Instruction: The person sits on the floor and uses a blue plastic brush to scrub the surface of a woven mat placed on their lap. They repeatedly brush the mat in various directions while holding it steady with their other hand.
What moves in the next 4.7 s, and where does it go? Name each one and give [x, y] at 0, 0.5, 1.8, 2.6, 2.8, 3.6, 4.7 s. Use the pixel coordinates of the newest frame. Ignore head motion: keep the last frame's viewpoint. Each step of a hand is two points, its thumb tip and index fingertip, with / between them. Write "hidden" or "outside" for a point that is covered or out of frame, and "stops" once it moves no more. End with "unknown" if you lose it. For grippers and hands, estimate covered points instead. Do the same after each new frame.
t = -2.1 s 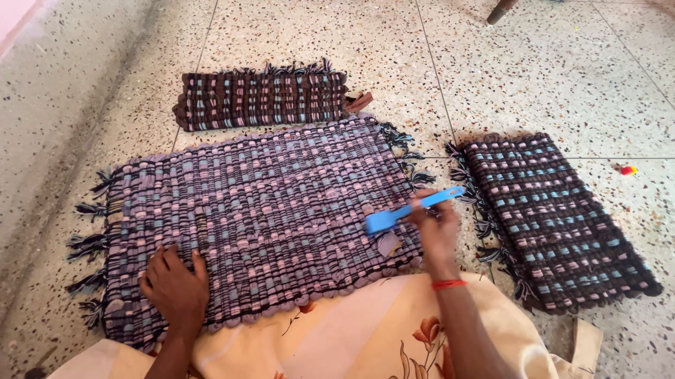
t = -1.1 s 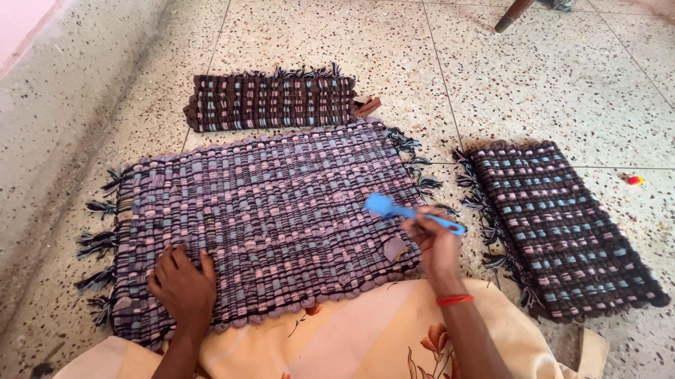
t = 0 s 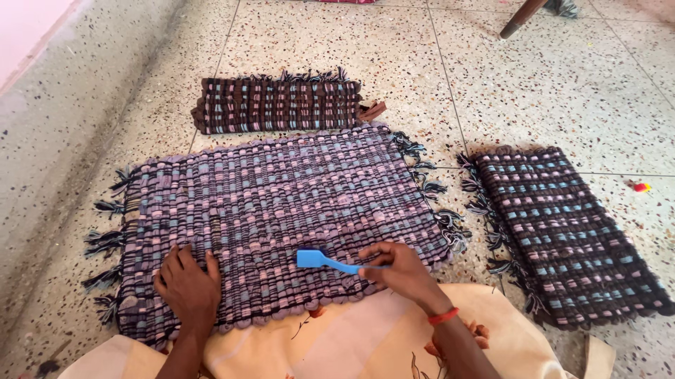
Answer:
blue plastic brush: [337, 265] [399, 237] [431, 208] [414, 203] [326, 244] [334, 243] [315, 260]
left hand: [207, 254]/[185, 248] [208, 253]/[186, 247] [210, 254]/[184, 246] [208, 253]/[184, 247] [206, 254]/[183, 246] [205, 254]/[182, 248] [323, 269]/[318, 279]
right hand: [365, 273]/[364, 262] [415, 252]/[419, 263] [427, 225]/[430, 234] [416, 223]/[414, 229] [348, 259]/[346, 265] [340, 267]/[335, 283] [318, 294]/[309, 292]

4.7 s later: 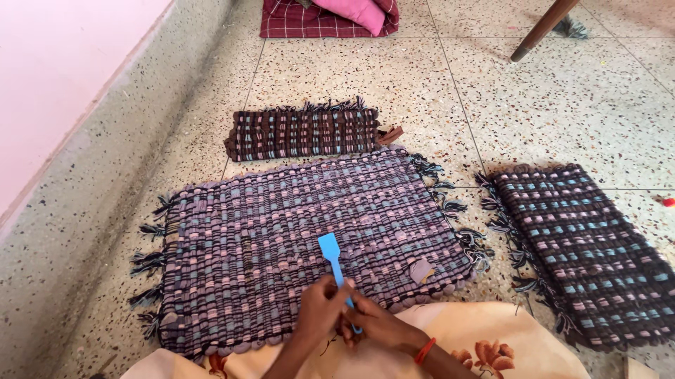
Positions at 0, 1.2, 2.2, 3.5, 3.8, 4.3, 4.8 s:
blue plastic brush: [339, 276] [273, 293] [272, 276] [211, 268] [274, 278] [112, 280] [270, 279]
left hand: [346, 284]/[342, 294] [268, 296]/[257, 305] [265, 285]/[262, 282] [191, 287]/[189, 294] [266, 282]/[259, 290] [106, 291]/[91, 310] [255, 288]/[253, 294]
right hand: [342, 309]/[334, 307] [373, 275]/[384, 242] stops

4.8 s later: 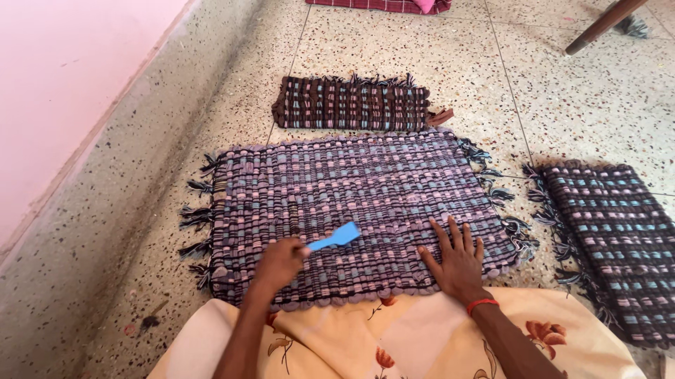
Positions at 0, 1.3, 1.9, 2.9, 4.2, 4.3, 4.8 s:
blue plastic brush: [321, 244] [272, 205] [244, 211] [191, 217] [287, 214] [257, 210] [304, 208]
left hand: [307, 251]/[303, 256] [261, 223]/[268, 232] [236, 225]/[235, 232] [189, 227]/[205, 235] [270, 223]/[277, 234] [244, 228]/[250, 230] [287, 225]/[295, 227]

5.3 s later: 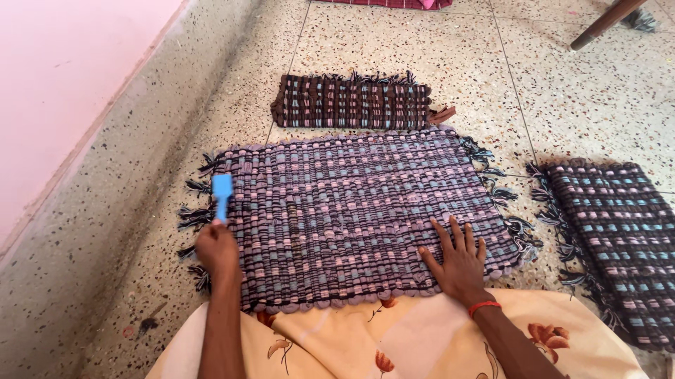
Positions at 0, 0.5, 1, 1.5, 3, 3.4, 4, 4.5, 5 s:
blue plastic brush: [221, 207] [262, 205] [319, 222] [362, 254] [464, 219] [438, 220] [526, 213] [458, 217] [457, 216]
left hand: [217, 220]/[227, 223] [254, 226]/[257, 231] [321, 236]/[325, 234] [371, 274]/[367, 274] [286, 270]/[242, 228] [288, 274]/[243, 230] [290, 274]/[245, 231] [284, 277]/[247, 237] [283, 278]/[253, 247]
right hand: [421, 251]/[434, 220] [422, 250]/[435, 220] [422, 250]/[435, 221] [399, 279]/[396, 269] [492, 216]/[495, 211] [446, 217]/[437, 217] [517, 206]/[520, 201] [460, 215]/[460, 210] [457, 213]/[460, 207]

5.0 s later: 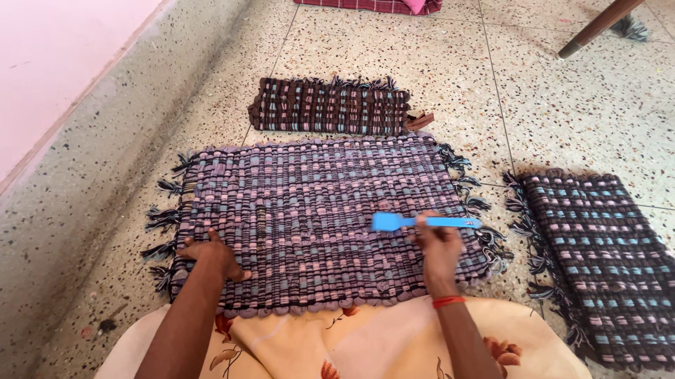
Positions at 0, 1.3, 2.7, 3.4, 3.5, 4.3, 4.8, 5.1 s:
blue plastic brush: [420, 222] [476, 225] [408, 228] [383, 233] [373, 247] [370, 287] [457, 249] [382, 285]
left hand: [246, 280]/[220, 248] [262, 261]/[212, 232] stops
right hand: [420, 219]/[423, 213] [483, 218]/[495, 206] [426, 225]/[430, 215] [416, 237]/[423, 234] [398, 248]/[404, 244] [371, 290]/[398, 290] [452, 250]/[473, 255] [384, 285]/[403, 281]

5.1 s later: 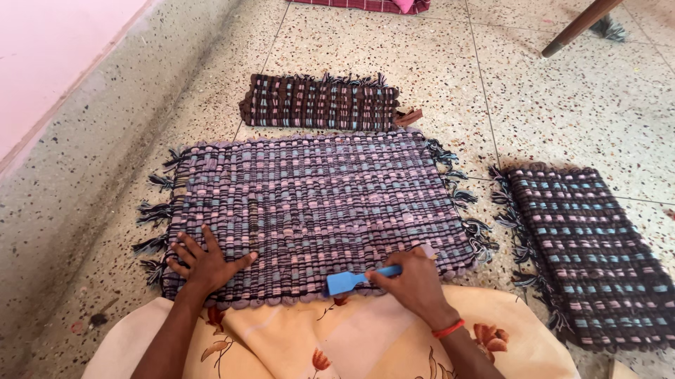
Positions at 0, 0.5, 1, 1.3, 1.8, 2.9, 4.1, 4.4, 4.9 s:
blue plastic brush: [370, 276] [450, 242] [504, 257] [480, 242] [535, 242] [410, 251] [416, 221] [414, 234] [413, 243]
right hand: [372, 276]/[391, 272] [449, 240]/[465, 244] [496, 251]/[511, 250] [482, 242]/[494, 248] [525, 236]/[536, 239] [419, 253]/[418, 244] [425, 240]/[421, 233] [438, 235]/[436, 235] [427, 259]/[424, 252]

